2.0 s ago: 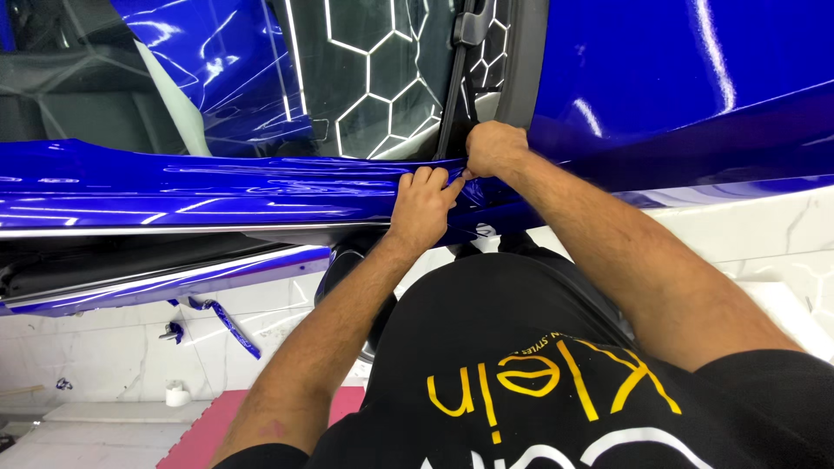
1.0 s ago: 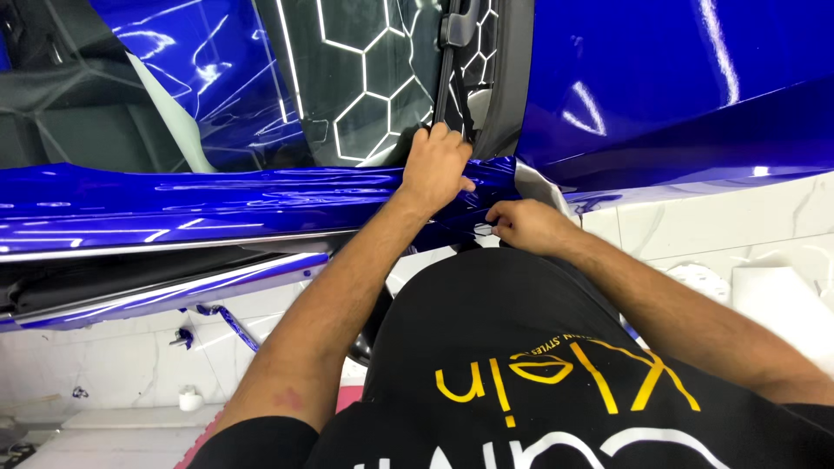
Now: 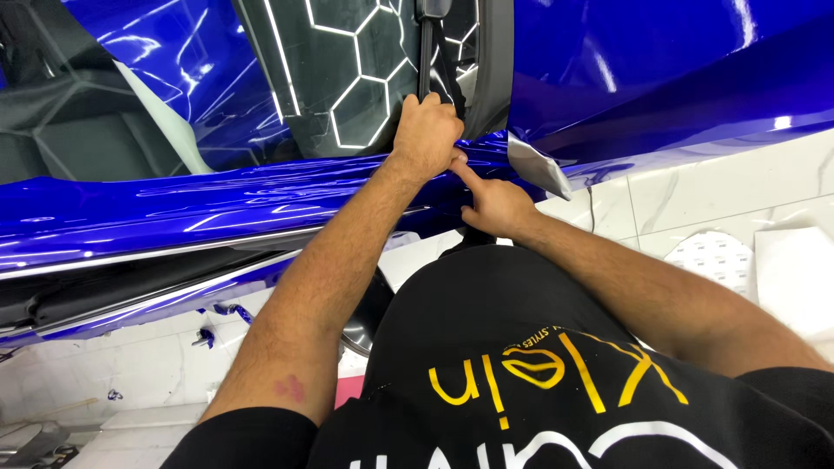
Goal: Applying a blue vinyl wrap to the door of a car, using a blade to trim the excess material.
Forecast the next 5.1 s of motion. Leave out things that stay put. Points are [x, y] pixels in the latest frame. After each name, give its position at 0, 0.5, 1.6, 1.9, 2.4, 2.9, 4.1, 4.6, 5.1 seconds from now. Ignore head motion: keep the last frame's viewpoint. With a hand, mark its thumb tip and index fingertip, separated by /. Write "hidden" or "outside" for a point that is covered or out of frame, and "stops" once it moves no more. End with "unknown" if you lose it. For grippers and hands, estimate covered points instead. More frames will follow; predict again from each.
left hand: [460, 159]/[450, 140] [451, 163]/[454, 143] [457, 146]/[452, 151] [450, 140]/[454, 142] [449, 144]/[456, 141] [453, 154]/[464, 138] [446, 153]/[457, 148] [449, 172]/[455, 146] [445, 170]/[455, 144]
right hand: [464, 212]/[451, 160] [489, 211]/[472, 170] [481, 143]/[486, 141] [479, 195]/[469, 174] [465, 206]/[456, 167] [466, 213]/[455, 162] [463, 203]/[448, 164] [448, 222]/[433, 167] [444, 229]/[416, 178]

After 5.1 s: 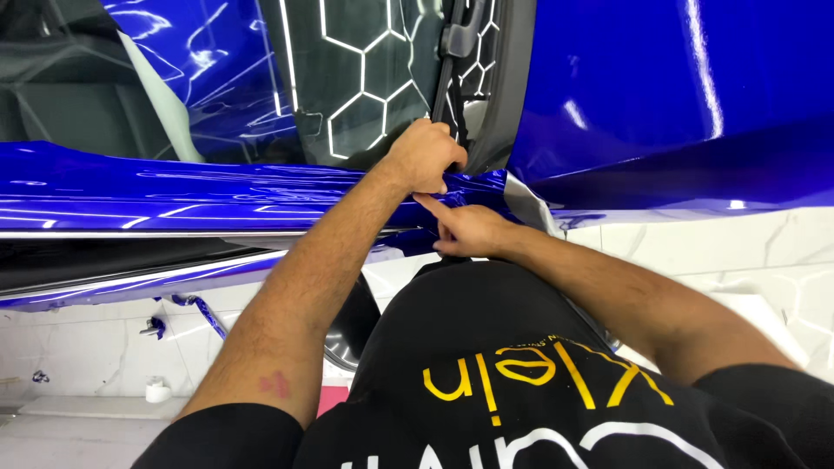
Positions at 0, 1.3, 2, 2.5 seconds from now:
blue vinyl wrap sheet: [241, 197] [216, 173] stops
left hand: [445, 192]/[458, 168] [333, 414]/[331, 408] [337, 408]/[334, 401] [283, 457]/[282, 449]
right hand: [438, 248]/[418, 195] [428, 206]/[419, 195] [371, 220]/[366, 203] [319, 217]/[323, 199]

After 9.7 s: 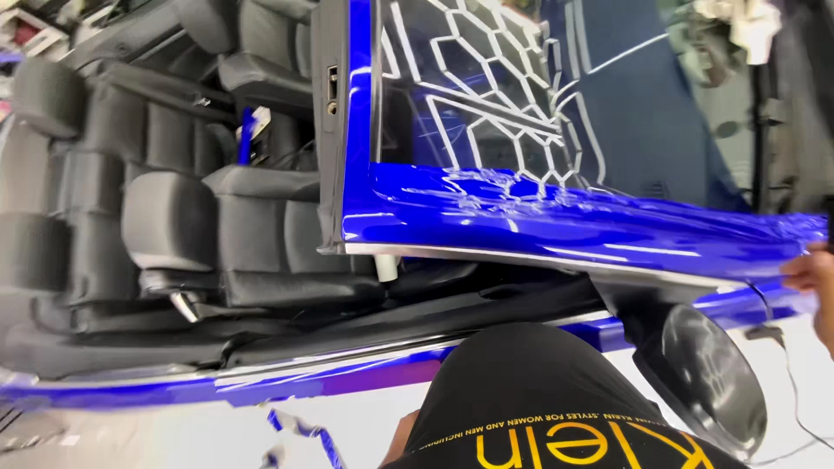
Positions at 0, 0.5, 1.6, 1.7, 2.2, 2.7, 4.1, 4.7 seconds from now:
black and red utility knife: hidden [656, 190] hidden hidden [654, 189] [543, 266] [567, 263] [461, 374]
left hand: [417, 466]/[423, 463] [401, 241]/[390, 224] [409, 212]/[379, 206] [409, 210]/[380, 205] [395, 204]/[371, 170] [386, 204]/[363, 157] [398, 200]/[377, 164] [389, 205]/[369, 159]
right hand: [798, 246]/[786, 243] [649, 194]/[650, 189] unknown

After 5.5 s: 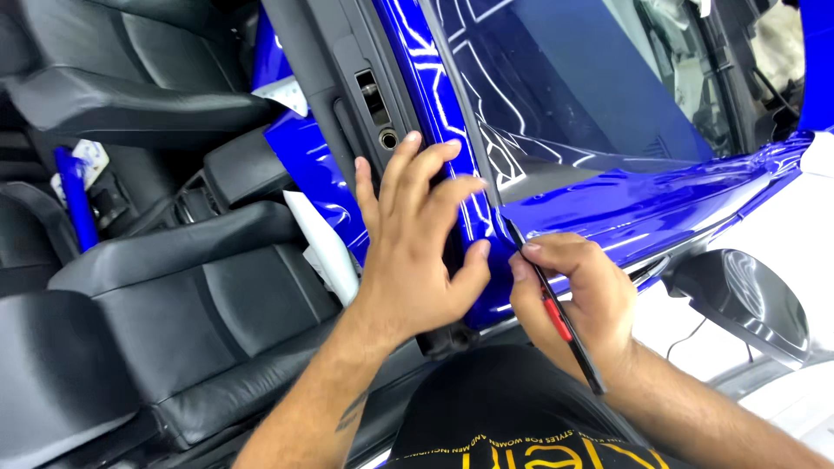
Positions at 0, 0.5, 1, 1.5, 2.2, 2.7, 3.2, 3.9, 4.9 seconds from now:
black and red utility knife: [554, 307] [542, 306] [541, 314] [540, 316] [544, 323] [550, 328] [561, 325] [579, 307] [592, 287]
right hand: [519, 261]/[534, 256] [515, 256]/[524, 254] [514, 264]/[522, 265] [513, 266]/[525, 274] [516, 274]/[529, 284] [519, 282]/[533, 292] [524, 286]/[540, 289] [533, 277]/[553, 276] [544, 260]/[565, 263]

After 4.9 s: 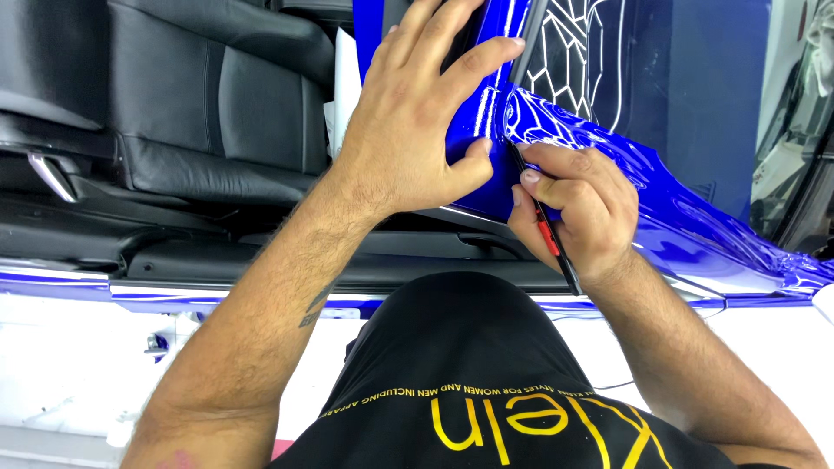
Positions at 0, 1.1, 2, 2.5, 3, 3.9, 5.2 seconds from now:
black and red utility knife: [545, 225] [564, 219] [587, 205] [591, 201] [594, 202] [790, 198] [651, 184]
left hand: [481, 140]/[513, 45] [467, 128]/[506, 46] [470, 118]/[484, 54] [465, 105]/[433, 116] [465, 111]/[434, 109] [486, 160]/[489, 160] [522, 198]/[525, 156]
right hand: [519, 176]/[536, 188] [531, 178]/[545, 186] [544, 165]/[562, 181] [545, 166]/[565, 180] [548, 166]/[570, 183] [772, 199]/[787, 167] [620, 179]/[634, 172]

